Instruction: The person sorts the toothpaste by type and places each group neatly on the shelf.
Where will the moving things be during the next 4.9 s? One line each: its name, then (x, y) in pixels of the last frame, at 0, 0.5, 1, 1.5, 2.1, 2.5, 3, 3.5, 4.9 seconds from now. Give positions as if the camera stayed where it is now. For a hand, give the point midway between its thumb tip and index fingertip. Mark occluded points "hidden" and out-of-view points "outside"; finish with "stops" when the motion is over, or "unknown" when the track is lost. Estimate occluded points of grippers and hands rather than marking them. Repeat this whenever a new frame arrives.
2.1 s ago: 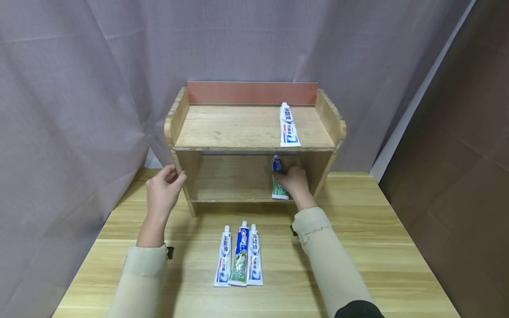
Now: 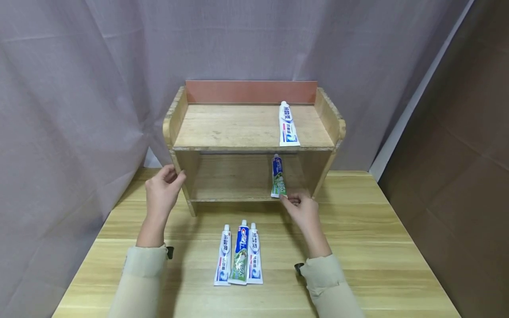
right hand: (292, 198) (285, 211) (268, 231) (263, 244) (262, 248) (262, 249) (263, 249) (263, 249) (266, 244)

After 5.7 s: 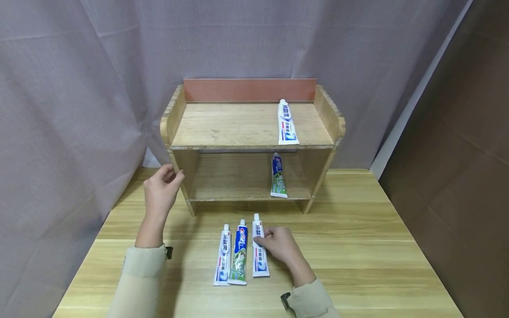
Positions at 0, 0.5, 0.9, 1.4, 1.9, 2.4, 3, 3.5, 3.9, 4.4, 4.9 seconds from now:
white toothpaste tube: (259, 246) (259, 243) (259, 242) (259, 239) (258, 233) (257, 229) (257, 222) (255, 217) (254, 214) (253, 213) (249, 209)
right hand: (267, 239) (267, 236) (266, 234) (267, 232) (266, 226) (264, 222) (264, 215) (262, 211) (261, 208) (260, 207) (256, 202)

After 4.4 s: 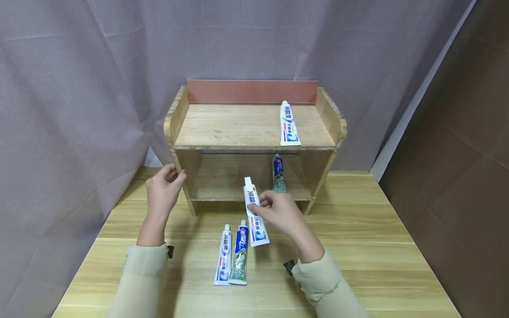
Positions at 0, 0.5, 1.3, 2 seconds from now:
white toothpaste tube: (254, 213) (251, 209) (242, 193) (243, 158)
right hand: (261, 207) (258, 202) (249, 186) (251, 152)

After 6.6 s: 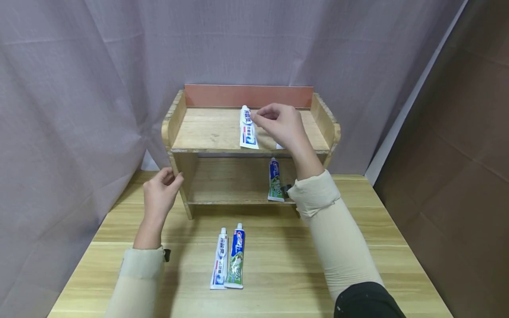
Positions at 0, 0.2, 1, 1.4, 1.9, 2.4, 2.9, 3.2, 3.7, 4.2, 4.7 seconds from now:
right hand: (264, 117) (264, 119) (261, 126) (262, 129) (263, 135) (264, 146) (261, 166) (260, 171) (260, 176) (260, 180) (260, 184)

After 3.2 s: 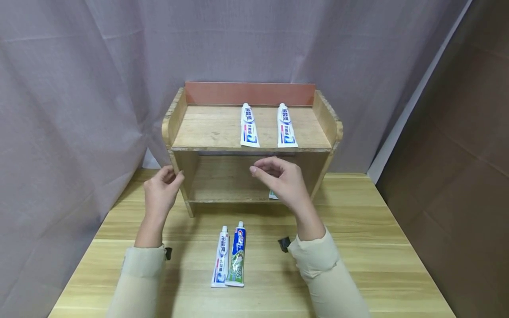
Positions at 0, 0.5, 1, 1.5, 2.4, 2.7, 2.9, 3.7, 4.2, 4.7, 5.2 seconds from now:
right hand: (261, 170) (261, 175) (261, 179) (261, 183) (258, 195) (252, 203) (249, 210) (245, 225) (246, 227) (248, 229) (250, 235)

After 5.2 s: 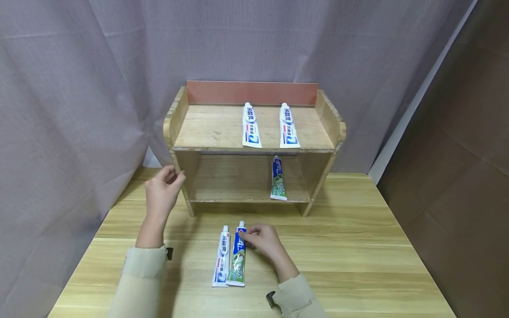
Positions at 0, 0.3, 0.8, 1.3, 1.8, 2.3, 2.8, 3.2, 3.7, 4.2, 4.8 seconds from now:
right hand: (251, 235) (251, 242) (250, 246) (250, 246) (250, 246) (253, 244) stops

